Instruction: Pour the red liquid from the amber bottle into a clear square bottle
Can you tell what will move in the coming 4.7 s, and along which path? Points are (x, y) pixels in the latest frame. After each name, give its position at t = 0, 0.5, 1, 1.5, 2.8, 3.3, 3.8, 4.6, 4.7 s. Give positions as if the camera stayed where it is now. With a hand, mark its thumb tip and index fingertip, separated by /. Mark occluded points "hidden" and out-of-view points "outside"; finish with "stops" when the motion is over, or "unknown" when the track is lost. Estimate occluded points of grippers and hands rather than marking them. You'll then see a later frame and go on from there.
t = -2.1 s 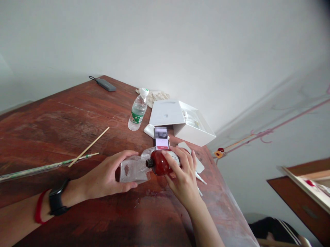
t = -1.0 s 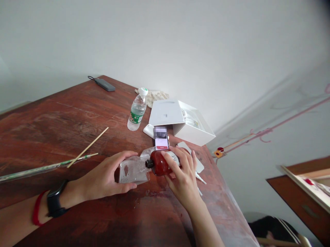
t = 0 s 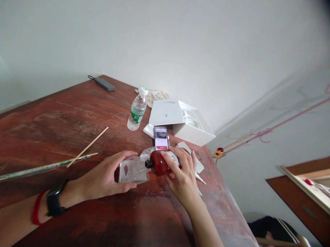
amber bottle: (164, 163) (165, 163) (167, 166) (170, 172) (171, 175) stops
clear square bottle: (133, 170) (133, 170) (133, 174) (134, 177) (134, 179) stops
left hand: (136, 185)/(138, 157) (136, 184)/(138, 156) (136, 189)/(139, 159) (135, 195)/(140, 161) (135, 201)/(140, 163) (135, 200)/(141, 163) (134, 201)/(141, 165) stops
right hand: (167, 166)/(161, 154) (168, 167)/(160, 155) (171, 170)/(163, 157) (177, 178)/(166, 164) stops

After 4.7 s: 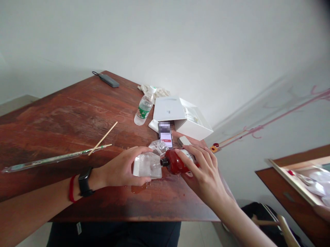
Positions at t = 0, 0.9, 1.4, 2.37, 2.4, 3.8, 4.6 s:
amber bottle: (179, 161) (177, 163) (177, 162) (165, 173) (164, 173) (157, 176) (157, 176)
clear square bottle: (147, 165) (148, 166) (149, 159) (135, 133) (135, 134) (130, 135) (130, 135)
left hand: (148, 180)/(155, 153) (149, 180)/(153, 152) (149, 172)/(149, 145) (137, 141)/(126, 123) (137, 141)/(126, 122) (131, 140)/(126, 123) (131, 141)/(126, 124)
right hand: (183, 164)/(175, 151) (177, 167)/(176, 151) (167, 169)/(182, 151) (159, 198)/(163, 159) (159, 200)/(163, 160) (155, 205)/(155, 161) (155, 207)/(155, 161)

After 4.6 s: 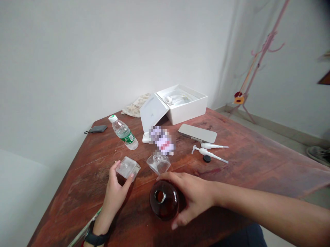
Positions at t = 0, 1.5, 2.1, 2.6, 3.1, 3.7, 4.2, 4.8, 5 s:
amber bottle: (164, 200) (171, 199) (172, 199) (172, 199) (172, 198) stops
left hand: (131, 174)/(120, 162) (139, 190)/(145, 193) unknown
right hand: (178, 241)/(155, 184) (184, 245)/(161, 184) (183, 242)/(160, 184) (184, 245)/(161, 186) (183, 246)/(161, 185) (184, 243)/(162, 184) stops

